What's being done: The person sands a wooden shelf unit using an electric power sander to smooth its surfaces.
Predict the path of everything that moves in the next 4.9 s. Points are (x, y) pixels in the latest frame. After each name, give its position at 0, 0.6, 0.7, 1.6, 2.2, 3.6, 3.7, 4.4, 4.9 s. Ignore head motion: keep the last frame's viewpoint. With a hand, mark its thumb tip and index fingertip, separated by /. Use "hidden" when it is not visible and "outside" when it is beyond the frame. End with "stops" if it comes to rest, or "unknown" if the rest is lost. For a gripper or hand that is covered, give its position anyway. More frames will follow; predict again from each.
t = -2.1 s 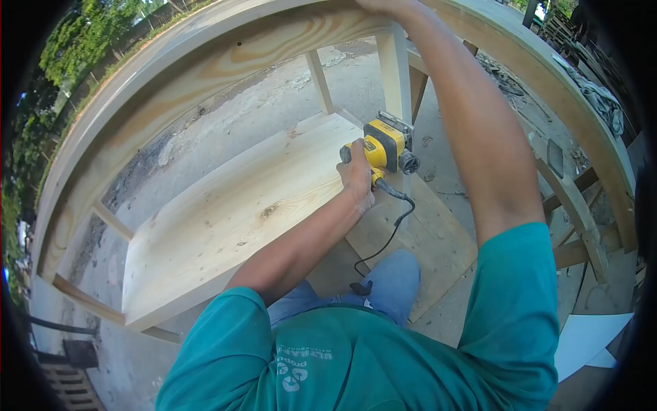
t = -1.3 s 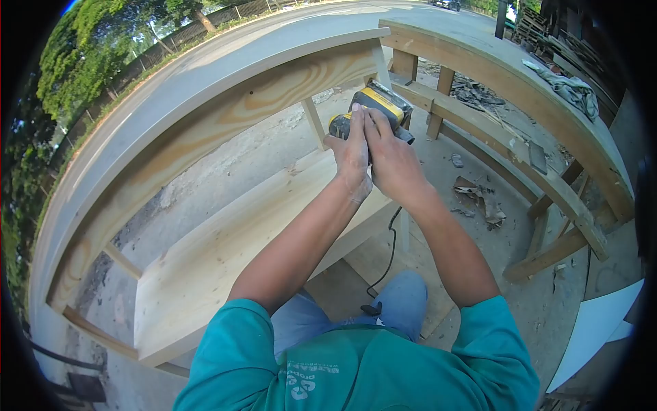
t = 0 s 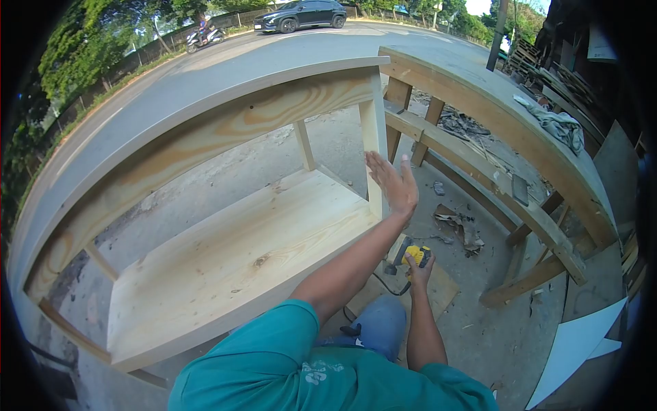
yellow and black electric sander: (410, 255) (403, 127) (398, 125) (355, 124) (351, 171) (390, 160) (395, 199) (399, 238) (398, 234)
left hand: (403, 156)/(369, 151) (217, 90)/(200, 62) (183, 95)/(163, 82) (183, 110)/(165, 127) (180, 104)/(164, 119) (193, 90)/(181, 78) (252, 113)/(247, 85) (377, 113)/(345, 95) (375, 124)/(344, 107)
right hand: (407, 254)/(425, 249) (406, 130)/(437, 115) (401, 130)/(434, 111) (330, 145)/(315, 135) (342, 190)/(320, 174) (391, 169)/(419, 140) (396, 209)/(424, 186) (400, 245)/(422, 229) (400, 240)/(422, 222)

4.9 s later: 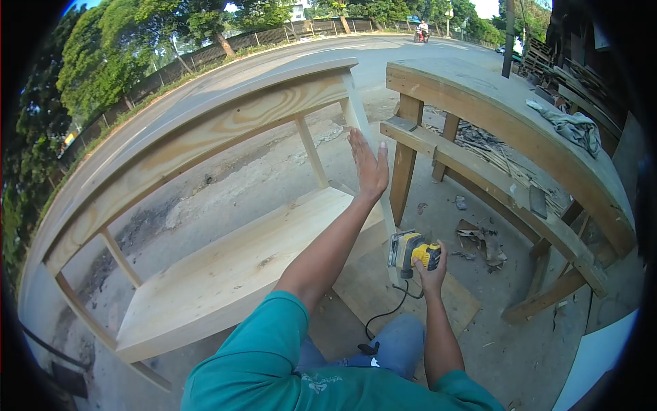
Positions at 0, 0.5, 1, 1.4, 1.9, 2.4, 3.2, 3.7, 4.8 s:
yellow and black electric sander: (414, 254) (389, 198) (343, 120) (336, 134) (339, 152) (332, 156) (334, 162) (348, 177) (357, 94)
left hand: (384, 145)/(352, 129) (195, 90)/(179, 112) (200, 98)/(181, 119) (193, 108)/(177, 128) (189, 112)/(176, 132) (193, 116)/(176, 130) (190, 112)/(176, 129) (189, 113)/(175, 131) (207, 124)/(177, 135)
right hand: (416, 260)/(438, 241) (393, 204)/(413, 178) (349, 129)/(361, 89) (318, 158)/(302, 147) (321, 174)/(309, 163) (320, 179)/(303, 161) (321, 190)/(309, 173) (331, 208)/(315, 188) (359, 95)/(389, 62)

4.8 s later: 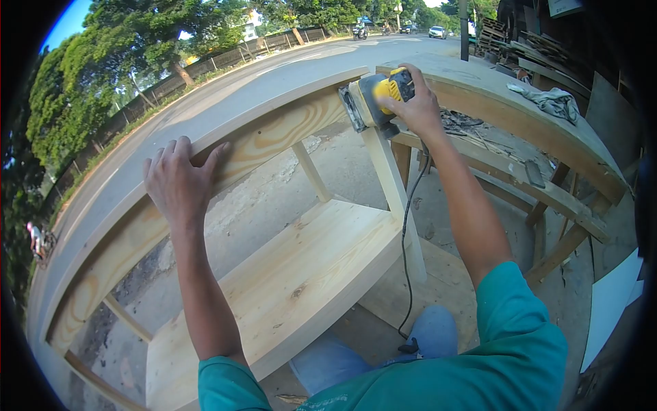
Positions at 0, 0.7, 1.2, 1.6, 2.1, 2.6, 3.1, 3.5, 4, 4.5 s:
yellow and black electric sander: (375, 100) (361, 132) (264, 202) (225, 182) (162, 228) (150, 228) (247, 154) (358, 99) (312, 119) (317, 114)
left hand: (225, 146)/(187, 162) (209, 129)/(191, 165) (189, 151)/(173, 182) (83, 217)/(92, 228) (76, 218)/(90, 220) (73, 221)/(92, 222) (102, 222)/(91, 234) (109, 225)/(90, 230) stops
right hand: (379, 101)/(402, 66) (358, 146)/(397, 118) (272, 232)/(294, 208) (240, 199)/(238, 157) (187, 227)/(142, 233) (171, 228)/(121, 231) (282, 155)/(226, 148) (383, 111)/(360, 79) (344, 124)/(305, 104) (348, 118)/(309, 101)

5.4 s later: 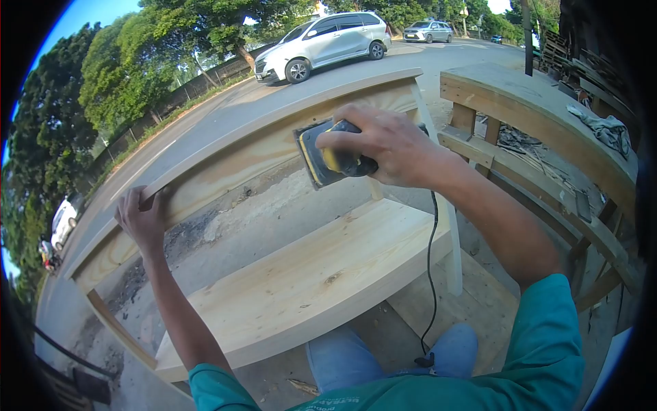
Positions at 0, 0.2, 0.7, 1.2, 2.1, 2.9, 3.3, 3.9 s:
yellow and black electric sander: (335, 150) (235, 199) (372, 129) (406, 107) (320, 188) (140, 283) (84, 334) (120, 309)
left hand: (159, 190)/(145, 191) (160, 192)/(145, 190) (157, 193)/(143, 191) (160, 191)/(144, 190) (159, 199)/(145, 193) (83, 283)/(80, 281) (79, 293)/(74, 287) (80, 293)/(73, 284)
right hand: (361, 156)/(319, 142) (233, 217)/(209, 216) (394, 145)/(374, 104) (408, 108)/(430, 68) (313, 201)/(346, 147) (138, 289)/(129, 250) (95, 345)/(71, 320) (128, 318)/(107, 291)

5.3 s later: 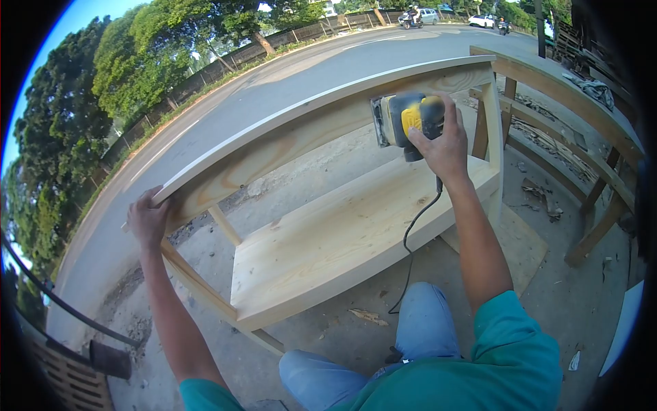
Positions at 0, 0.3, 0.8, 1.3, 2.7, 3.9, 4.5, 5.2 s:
yellow and black electric sander: (409, 120) (341, 139) (263, 173) (436, 109) (345, 145) (358, 125) (307, 143) (436, 102)
right hand: (412, 130)/(435, 94) (342, 159)/(363, 108) (257, 203)/(269, 145) (443, 113)/(465, 86) (353, 170)/(363, 120) (355, 141)/(379, 89) (303, 171)/(315, 112) (438, 101)/(460, 81)

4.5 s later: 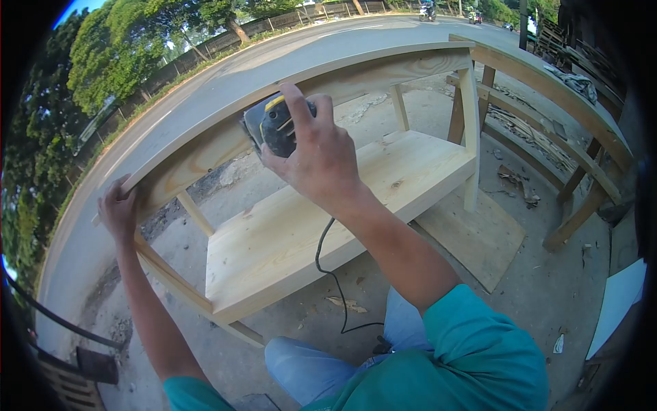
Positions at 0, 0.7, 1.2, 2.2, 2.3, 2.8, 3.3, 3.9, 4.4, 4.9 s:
yellow and black electric sander: (275, 123) (412, 84) (292, 152) (127, 254) (126, 252) (127, 238) (183, 176) (102, 235) (101, 244) (100, 232)
left hand: (136, 186)/(126, 176) (135, 187)/(126, 175) (146, 178)/(131, 179) (89, 204)/(107, 197) (94, 200)/(110, 196) (92, 194)/(109, 191) (91, 190)/(110, 187) (93, 195)/(109, 185) (94, 191)/(109, 180) (96, 183)/(110, 173)
right hand: (271, 153)/(285, 90) (415, 83)/(438, 64) (287, 167)/(308, 120) (142, 267)/(122, 252) (141, 266)/(123, 251) (137, 248)/(120, 221) (177, 181)/(193, 143) (100, 241)/(93, 205) (101, 250)/(92, 217) (93, 234)/(93, 198)

